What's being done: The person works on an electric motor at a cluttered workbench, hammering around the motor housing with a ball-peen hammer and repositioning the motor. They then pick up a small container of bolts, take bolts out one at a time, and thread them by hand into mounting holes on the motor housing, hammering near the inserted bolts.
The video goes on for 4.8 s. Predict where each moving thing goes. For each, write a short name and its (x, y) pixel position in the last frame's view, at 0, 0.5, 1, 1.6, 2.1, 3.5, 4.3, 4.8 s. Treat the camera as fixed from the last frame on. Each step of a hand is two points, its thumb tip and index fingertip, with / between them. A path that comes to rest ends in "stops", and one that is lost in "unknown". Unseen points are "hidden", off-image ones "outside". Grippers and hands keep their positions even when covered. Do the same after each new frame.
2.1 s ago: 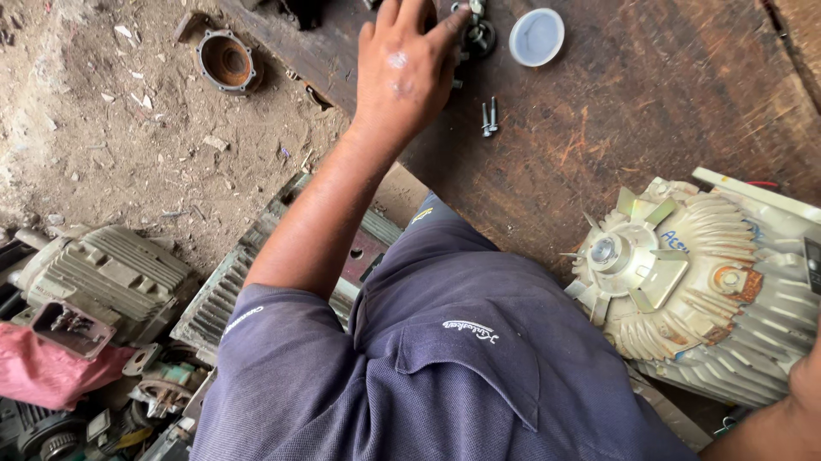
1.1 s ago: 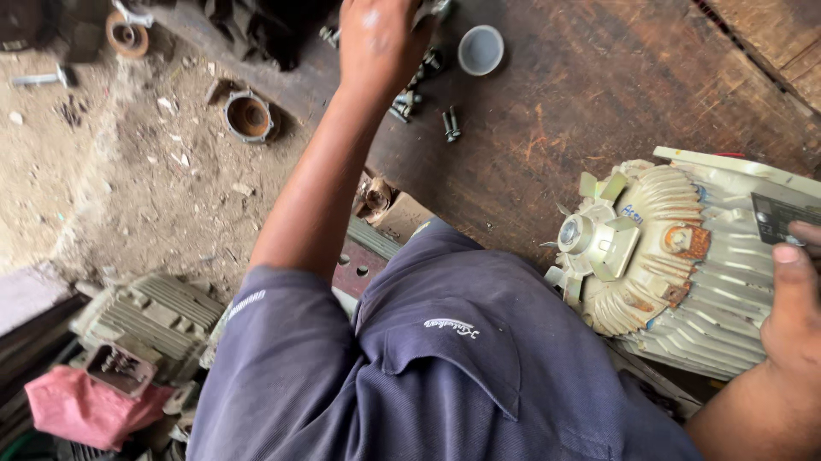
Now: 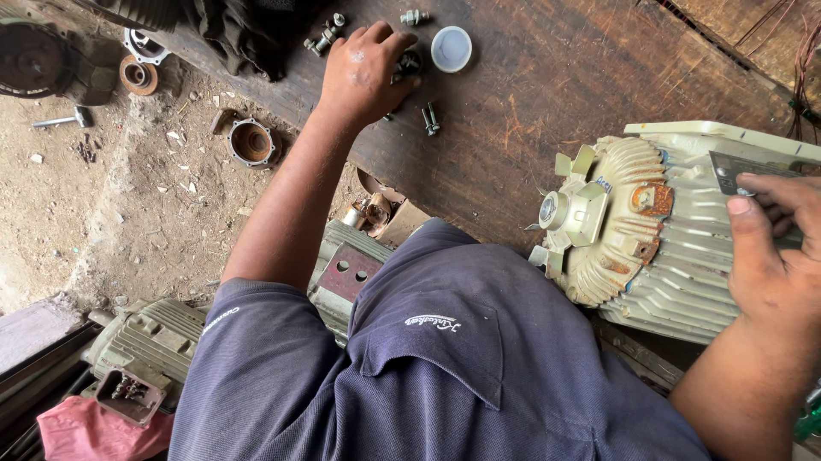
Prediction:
long silver bolt with washer: (744, 192) (737, 192) (734, 191) (733, 191) (738, 184) (733, 186) (736, 181) (769, 154)
left hand: (414, 84)/(409, 44) (401, 84)/(399, 59) (400, 61)/(413, 51) (355, 55)/(345, 41) (353, 57)/(339, 37) (385, 43)/(379, 33) (341, 49)/(330, 33) (433, 192)/(428, 179)
right hand: (740, 208)/(746, 199) (736, 218)/(740, 200) (733, 211)/(740, 198) (733, 215)/(736, 200) (734, 199)/(739, 193) (734, 208)/(740, 194) (733, 198)/(741, 189) (758, 174)/(772, 157)

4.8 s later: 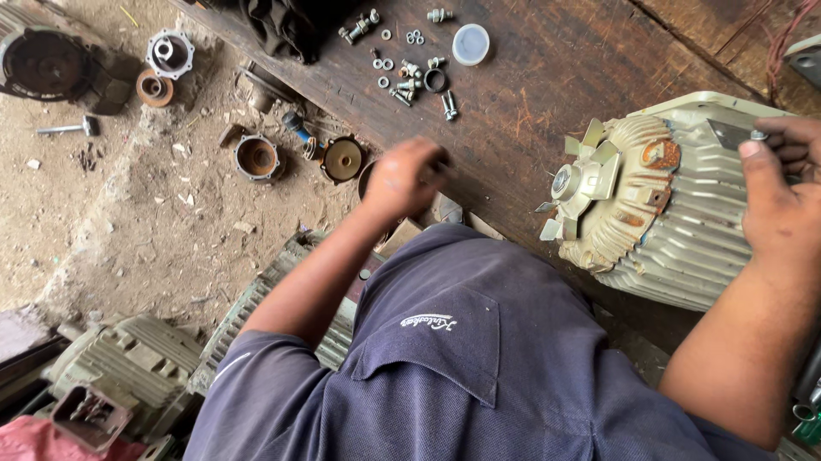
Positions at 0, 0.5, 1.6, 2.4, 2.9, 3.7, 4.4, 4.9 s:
pale green finned electric motor: (686, 202) (686, 202) (679, 206) (675, 218) (683, 221) (683, 221) (683, 221) (702, 228)
long silver bolt with washer: (757, 134) (792, 248) (775, 298) (759, 283) (747, 276) (761, 278) (748, 278) (732, 270)
left hand: (448, 176)/(444, 163) (543, 198)/(549, 178) (730, 306)/outside (727, 287)/(805, 236) (735, 291)/outside (748, 293)/(816, 219) (742, 296)/(797, 218) (723, 289)/(807, 210)
right hand: (748, 154)/(760, 137) outside (784, 306)/(793, 296) (760, 288)/(773, 283) (745, 282)/(761, 276) (755, 282)/(771, 278) (765, 282)/(760, 274) (748, 282)/(749, 273)

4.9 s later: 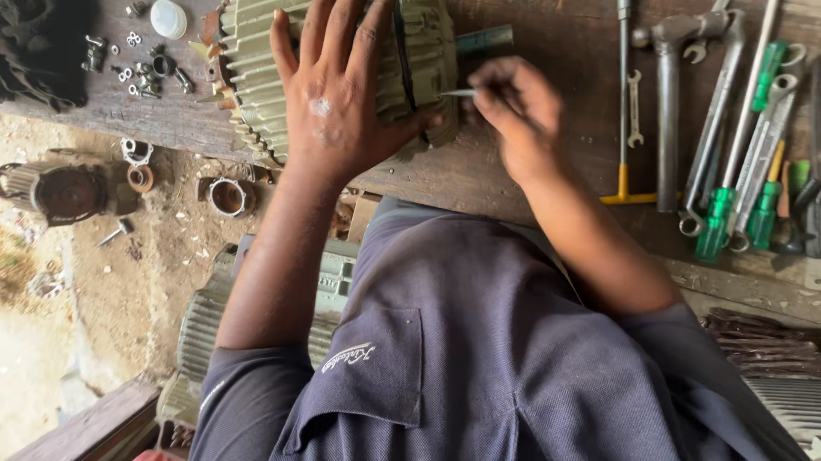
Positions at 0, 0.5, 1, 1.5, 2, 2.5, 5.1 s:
pale green finned electric motor: (340, 67) (338, 83) (342, 84) (336, 77) stops
steel ball-peen hammer: (668, 74) (668, 74) (668, 74) (668, 74) (668, 74) (668, 74) (512, 173)
long silver bolt with washer: (460, 93) (505, 173) (463, 97) (451, 85) (441, 85) (439, 89) (440, 81)
left hand: (433, 119)/outside (338, 56)/(284, 12) (337, 73)/(283, 14) (341, 85)/(287, 27) stops
right hand: (485, 98)/(484, 88) (514, 178)/(519, 167) (471, 95)/(479, 93) (472, 92)/(479, 87) (453, 99)/(465, 91) (458, 98)/(463, 94) (545, 182)/(572, 146)

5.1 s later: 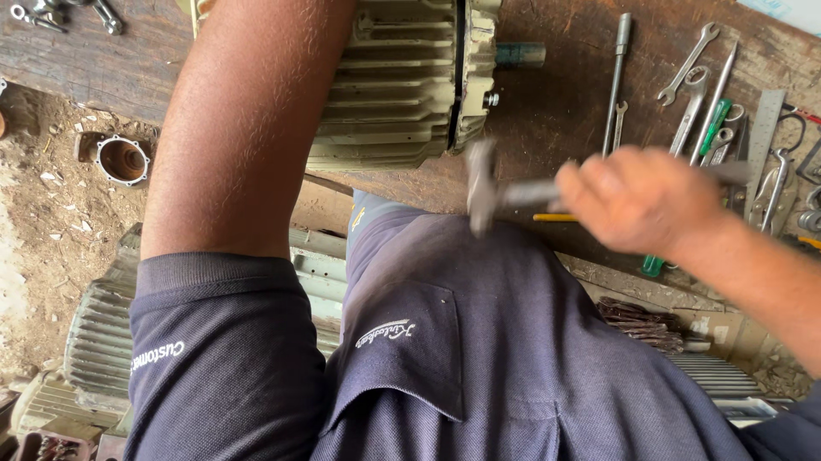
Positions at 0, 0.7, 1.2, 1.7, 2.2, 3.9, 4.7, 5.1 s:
steel ball-peen hammer: (532, 192) (532, 200) (530, 191) (635, 87) outside hidden outside outside
right hand: (552, 201)/(580, 171) (562, 195)/(585, 163) (561, 192)/(582, 163) (621, 149)/(632, 131) (583, 4)/outside (606, 12)/outside outside outside

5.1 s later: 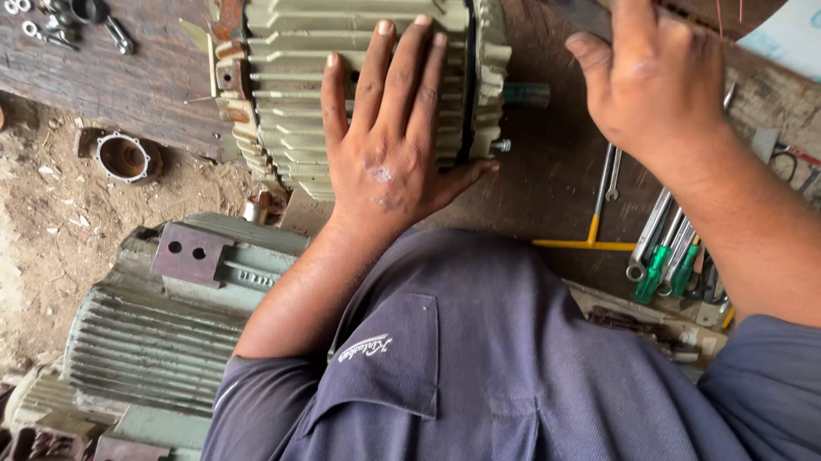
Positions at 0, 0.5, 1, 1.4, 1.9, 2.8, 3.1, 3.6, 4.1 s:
steel ball-peen hammer: (586, 15) (651, 50) (557, 133) (584, 139) (584, 139) (584, 139) (588, 151) (582, 41) (616, 102)
left hand: (487, 163)/(432, 35) (483, 161)/(430, 36) (452, 180)/(425, 60) (461, 161)/(418, 68) (452, 170)/(413, 77) (457, 160)/(429, 50) (476, 161)/(421, 24) (481, 163)/(428, 23) (477, 161)/(435, 20)
right hand: (577, 35)/outside (651, 109)/(640, 108) (533, 170)/(560, 147) (515, 151)/(526, 135) (489, 148)/(496, 144) (533, 166)/(575, 139) (560, 150)/(569, 132) (637, 83)/(627, 85) (634, 91)/(657, 60)

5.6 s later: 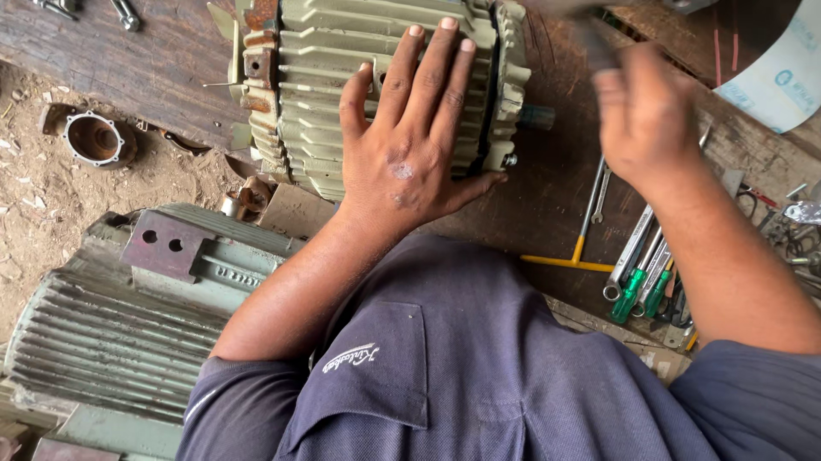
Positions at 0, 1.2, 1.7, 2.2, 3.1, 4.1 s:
steel ball-peen hammer: (593, 38) (615, 35) (584, 48) (570, 38) (560, 165) (577, 170)
left hand: (488, 180)/(462, 41) (490, 177)/(464, 42) (491, 173)/(463, 43) (493, 174)/(465, 42) (473, 180)/(463, 60) (476, 188)/(443, 88)
right hand: (608, 67)/(619, 80) (607, 76)/(614, 86) (601, 78)/(611, 91) (599, 70)/(602, 87) (548, 200)/(574, 185) (502, 158)/(512, 159)

